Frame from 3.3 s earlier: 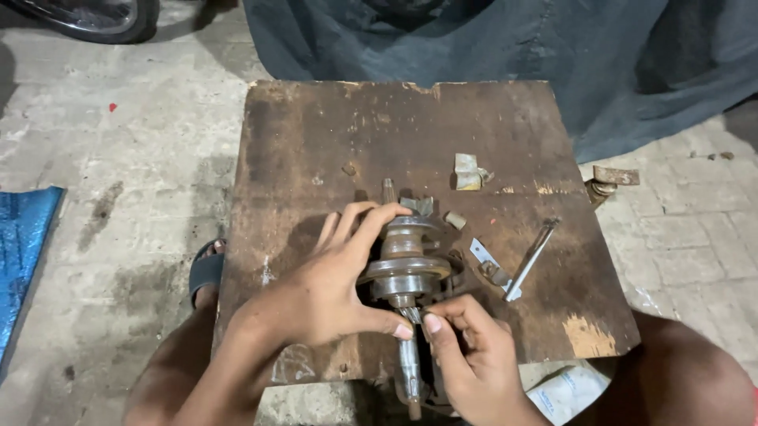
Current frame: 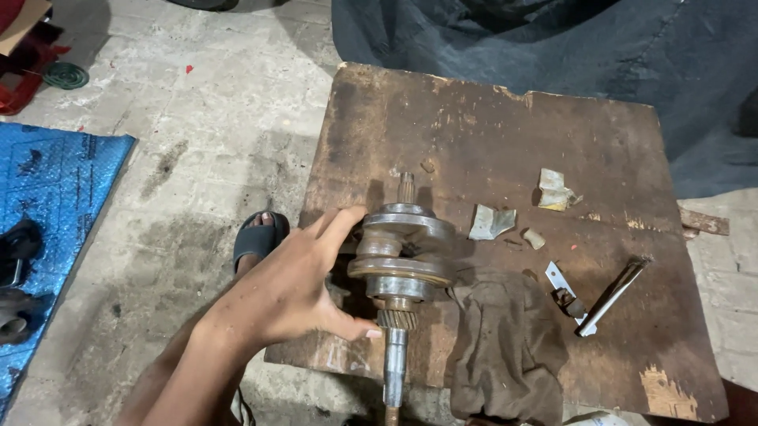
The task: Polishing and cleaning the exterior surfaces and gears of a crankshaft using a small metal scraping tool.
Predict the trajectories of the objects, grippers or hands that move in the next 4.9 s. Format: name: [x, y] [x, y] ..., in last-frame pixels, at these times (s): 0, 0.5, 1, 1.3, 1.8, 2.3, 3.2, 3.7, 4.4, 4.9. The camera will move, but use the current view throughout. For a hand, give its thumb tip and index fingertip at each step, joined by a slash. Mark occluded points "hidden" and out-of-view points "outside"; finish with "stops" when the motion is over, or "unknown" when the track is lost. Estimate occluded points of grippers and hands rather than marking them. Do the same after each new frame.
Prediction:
steel crankshaft with gear: [399, 275] [400, 278] [388, 290] [391, 282] [400, 280] [420, 309] stops
left hand: [382, 340]/[370, 211] [396, 344]/[354, 270] [376, 337]/[331, 298] [395, 346]/[319, 291] [416, 337]/[344, 355] [442, 367]/[401, 252] [410, 309]/[403, 288] [410, 314]/[404, 289] [412, 320]/[407, 293] [413, 323]/[408, 292]

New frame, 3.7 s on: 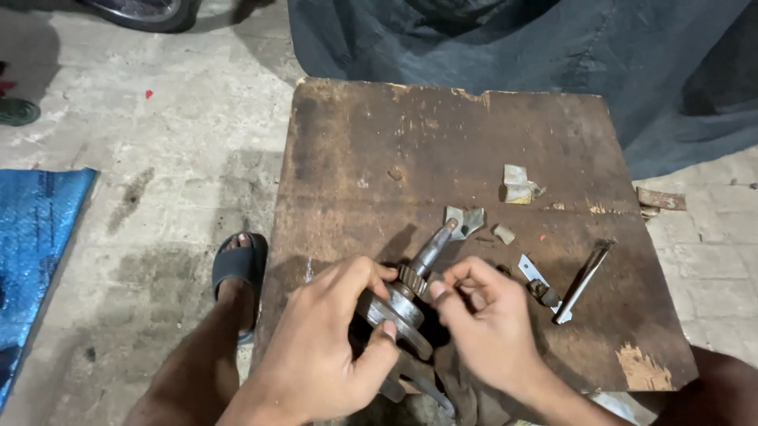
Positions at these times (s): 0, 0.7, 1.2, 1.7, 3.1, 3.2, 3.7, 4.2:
small flat scraping piece: [431, 283] [431, 278] [427, 285] [440, 267] [438, 279] [437, 281] [431, 278] [429, 284]
right hand: [437, 288]/[437, 299] [432, 284]/[442, 302] [429, 288]/[440, 306] [443, 273]/[446, 285] [437, 291]/[448, 261] [436, 293]/[437, 279] [437, 283]/[438, 292] [432, 289]/[433, 295]

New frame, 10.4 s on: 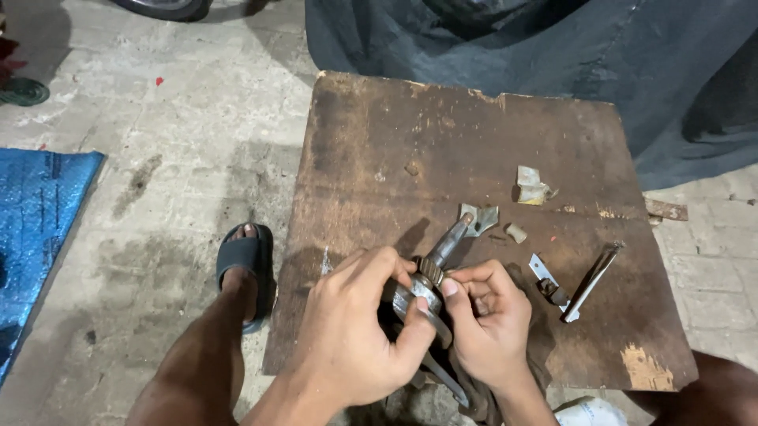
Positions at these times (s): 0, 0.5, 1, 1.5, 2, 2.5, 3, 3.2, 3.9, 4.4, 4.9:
steel crankshaft with gear: [419, 305] [417, 307] [418, 306] [416, 307] [406, 303] [416, 303] [420, 308] [421, 306] [430, 317] [448, 314] [439, 310]
small flat scraping piece: [444, 277] [446, 275] [449, 269] [467, 275] [451, 289] [444, 274] [447, 275] [469, 245] hidden hidden hidden
left hand: [417, 305]/[402, 290] [418, 304]/[404, 292] [419, 303]/[403, 291] [417, 301]/[401, 290] [403, 285]/[393, 282] [416, 301]/[401, 288] [419, 312]/[408, 293] [418, 314]/[409, 294] [432, 306]/[423, 299] [480, 328]/[451, 311] [449, 325]/[440, 309]
right hand: [449, 281]/[451, 286] [449, 281]/[450, 285] [453, 273]/[455, 276] [475, 271]/[480, 269] [461, 281]/[456, 281] [448, 274]/[451, 289] [452, 276]/[456, 292] [479, 247]/[474, 256] [565, 318]/[573, 273] [501, 299]/[486, 284] [524, 326]/[484, 299]

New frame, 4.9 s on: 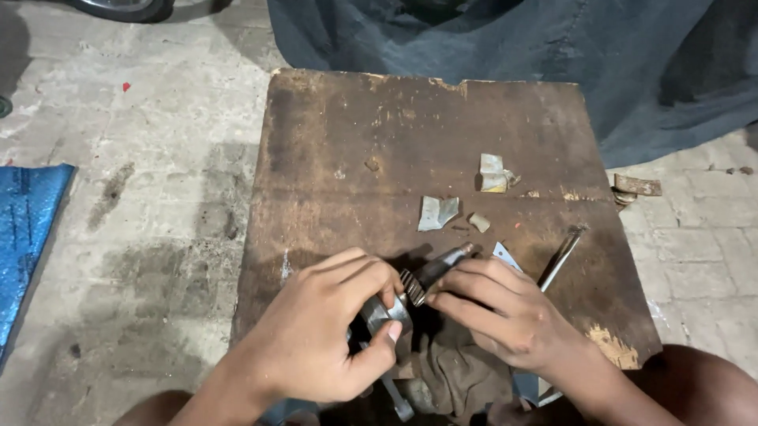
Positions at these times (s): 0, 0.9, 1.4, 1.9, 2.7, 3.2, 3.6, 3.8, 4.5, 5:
steel crankshaft with gear: [381, 312] [372, 306] [375, 304] [372, 293] [411, 267] [407, 269] stops
small flat scraping piece: hidden hidden hidden hidden [461, 308] [431, 307] [428, 305] [429, 295] stops
left hand: [390, 327]/[383, 311] [379, 309]/[375, 300] [370, 302]/[375, 293] [399, 206]/[380, 189] [432, 235]/[422, 215] [438, 225]/[426, 213] [446, 216]/[422, 214] [452, 214]/[419, 225] [453, 218]/[421, 218] [444, 210]/[415, 225]
right hand: [466, 323]/[433, 296] [453, 289]/[433, 281] [466, 260]/[448, 270] [456, 339]/[445, 332] [472, 313]/[460, 305] [442, 311]/[438, 307] [439, 308]/[437, 303] [435, 298]/[434, 296] [440, 303]/[437, 304] [444, 302]/[437, 300]

